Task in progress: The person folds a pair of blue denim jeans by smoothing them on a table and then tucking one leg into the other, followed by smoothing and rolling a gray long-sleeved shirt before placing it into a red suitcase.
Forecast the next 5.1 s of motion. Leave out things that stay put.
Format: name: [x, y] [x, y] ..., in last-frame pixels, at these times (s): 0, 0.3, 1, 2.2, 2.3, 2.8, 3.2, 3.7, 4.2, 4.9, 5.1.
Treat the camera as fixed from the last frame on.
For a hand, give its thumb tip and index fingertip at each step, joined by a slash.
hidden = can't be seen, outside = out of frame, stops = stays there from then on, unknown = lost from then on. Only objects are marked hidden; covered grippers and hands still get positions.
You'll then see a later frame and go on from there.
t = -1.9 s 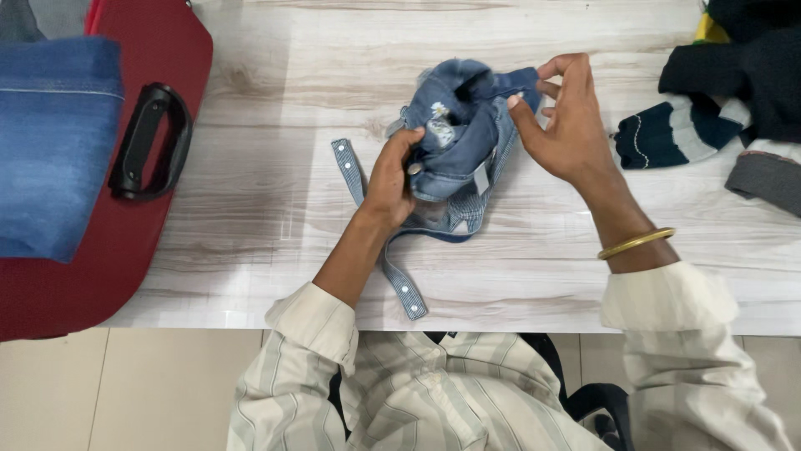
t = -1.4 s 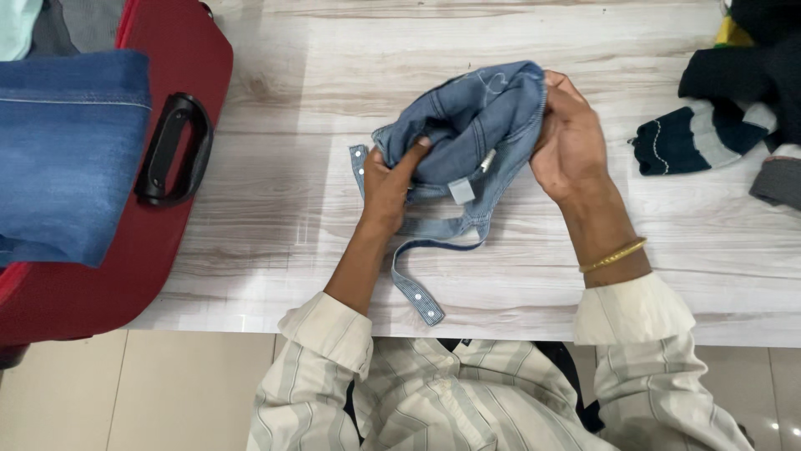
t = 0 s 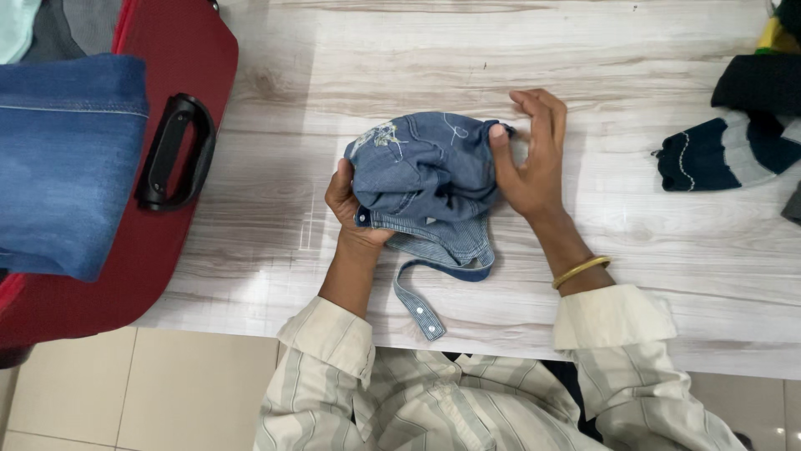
small denim dungarees with straps: [425, 182] [420, 184] [427, 176] [456, 160] [433, 166] [425, 148] [471, 181] [800, 82] [660, 146] stops
blue denim jeans: [65, 163] [65, 163] [65, 163] [65, 163] [65, 163] [65, 163] [65, 163] [65, 163] [65, 163] outside [65, 211]
left hand: [344, 163]/[376, 147] [357, 174]/[374, 163] [354, 162]/[393, 149] [383, 93]/[376, 105] [384, 106]/[377, 110] [375, 234]/[397, 190] [483, 252]/[479, 199] [486, 263]/[487, 231] [387, 270]/[387, 247] [300, 277]/[295, 262] [288, 275]/[275, 254]
right hand: [497, 130]/[508, 107] [463, 177]/[472, 151] [480, 170]/[478, 153] [621, 87]/[687, 6] [583, 109]/[623, 52] [542, 140]/[533, 136] [514, 224]/[491, 183] outside [443, 181]/[434, 150] [113, 191]/[61, 210] [212, 203]/[177, 215]

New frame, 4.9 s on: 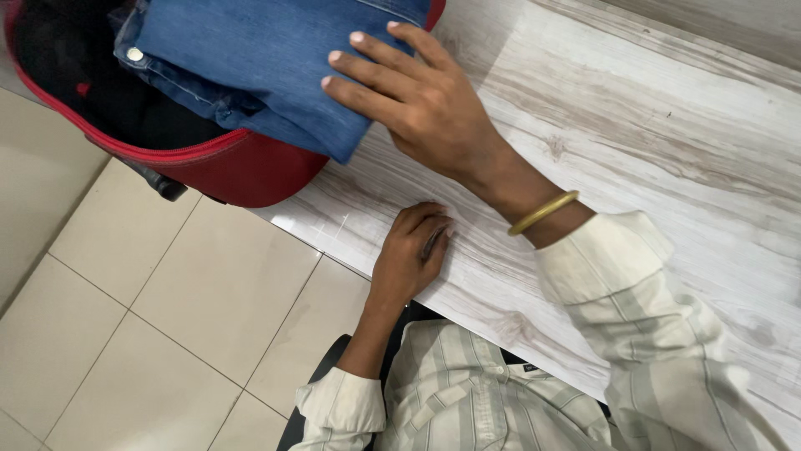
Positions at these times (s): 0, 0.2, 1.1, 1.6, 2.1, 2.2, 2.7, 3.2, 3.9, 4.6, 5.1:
blue denim jeans: [269, 63] [345, 90] [596, 202] [592, 199] [677, 232] [672, 230] [577, 184] [616, 188] [661, 243] [672, 276] [652, 251]
left hand: [446, 234]/[448, 219] [434, 227]/[429, 204] [495, 223]/[474, 183] [498, 223]/[481, 202] [497, 226]/[477, 205] [487, 234]/[467, 216] [469, 285]/[440, 265] [585, 333]/[583, 305] [611, 245]/[635, 244] [606, 244]/[651, 214] [657, 231]/[633, 229]
right hand: [372, 88]/[329, 87] [452, 135]/[425, 132] [667, 283]/[685, 248] [724, 192]/[730, 160] outside outside [715, 167]/[763, 122] [580, 269]/[575, 244] [763, 302]/[741, 282] [694, 340]/[698, 307] [760, 285]/[800, 255]

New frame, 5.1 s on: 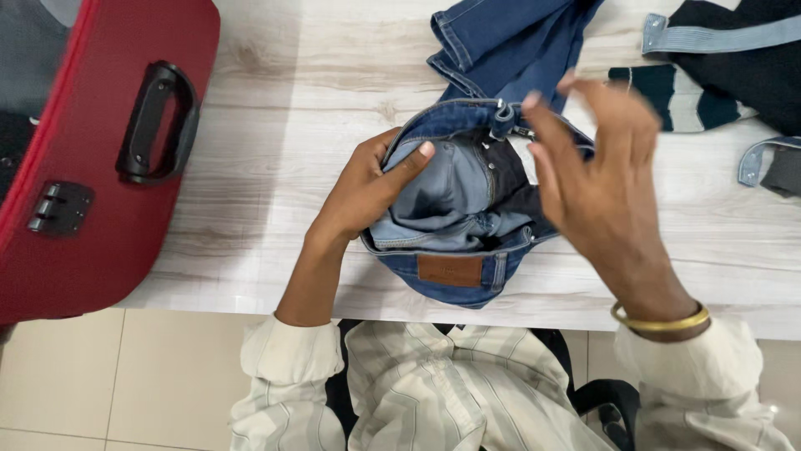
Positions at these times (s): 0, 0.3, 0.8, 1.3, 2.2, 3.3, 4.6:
blue denim jeans: [469, 169] [471, 160] [473, 153] [516, 159] [488, 150] [447, 198] [431, 162]
left hand: [434, 155]/[435, 159] [392, 98]/[383, 100] [451, 213]/[449, 205] [410, 296]/[381, 199] [440, 175]/[446, 150] [410, 258]/[402, 224] [411, 186]/[396, 166]
right hand: [522, 165]/[524, 127] [487, 251]/[484, 223] [498, 207]/[481, 174] [573, 262]/[616, 199] [482, 171]/[476, 132] outside [439, 186]/[419, 168]

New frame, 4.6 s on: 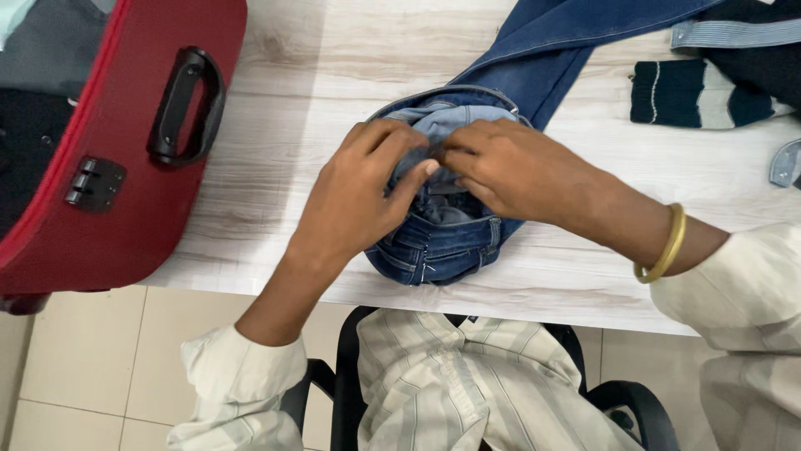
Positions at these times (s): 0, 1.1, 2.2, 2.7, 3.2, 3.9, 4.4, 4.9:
blue denim jeans: [457, 157] [453, 161] [484, 116] [474, 137] [469, 147] [461, 151] [465, 143] [467, 137]
left hand: [437, 179]/[422, 159] [427, 164]/[436, 155] [383, 67]/[374, 58] [416, 113]/[408, 96] [452, 145]/[455, 117] [425, 149]/[435, 133] [432, 114]/[428, 111] [407, 70]/[394, 78]
right hand: [464, 182]/[445, 163] [467, 182]/[454, 161] [583, 61]/[590, 52] [538, 109]/[524, 99] [491, 167]/[472, 101] [458, 164]/[459, 137] [471, 117]/[470, 106] [554, 73]/[567, 53]

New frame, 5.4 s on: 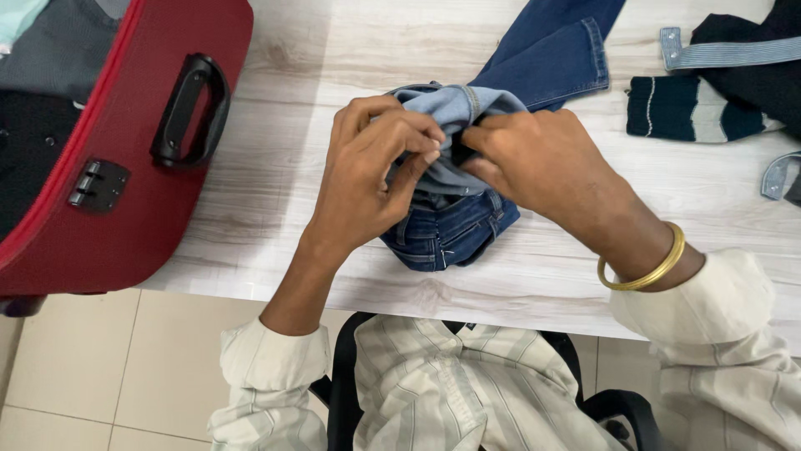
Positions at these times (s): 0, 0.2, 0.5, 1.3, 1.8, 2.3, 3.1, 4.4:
blue denim jeans: [457, 157] [451, 153] [447, 160] [448, 155] [472, 127] [470, 130] [454, 151] [489, 132]
left hand: [434, 152]/[425, 154] [449, 180]/[449, 176] [421, 165]/[398, 170] [397, 123]/[393, 106] [400, 65]/[381, 54] [392, 95]/[375, 84] [444, 184]/[433, 138] [435, 90]/[428, 81]
right hand: [468, 174]/[473, 144] [462, 192]/[479, 149] [444, 167]/[465, 162] [453, 112]/[449, 98] [638, 10]/[606, 34] [565, 47]/[576, 42] [456, 201]/[453, 112] [596, 63]/[614, 50]

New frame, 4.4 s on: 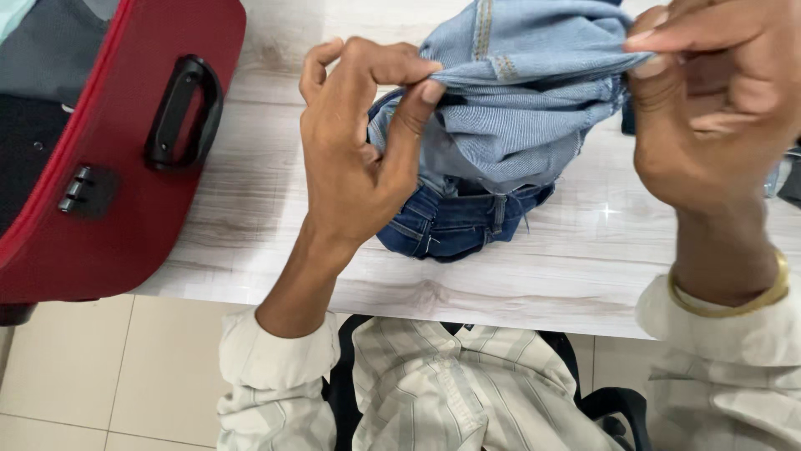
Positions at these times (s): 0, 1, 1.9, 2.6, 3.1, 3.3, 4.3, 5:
blue denim jeans: [494, 125] [468, 158] [455, 162] [465, 151] [472, 141] [490, 148] [497, 135] [460, 146]
left hand: [439, 82]/[433, 73] [456, 137]/[466, 138] [415, 165]/[429, 145] [456, 169]/[441, 115] [494, 217]/[457, 100] [506, 183]/[465, 82] [477, 163]/[460, 85] [421, 150]/[425, 151]
right hand: [604, 53]/[623, 40] [465, 185]/[474, 125] [438, 150]/[440, 138] [510, 121]/[499, 111] [558, 82]/[561, 61] [549, 130]/[576, 86] [588, 117]/[612, 91] [561, 130]/[564, 121]

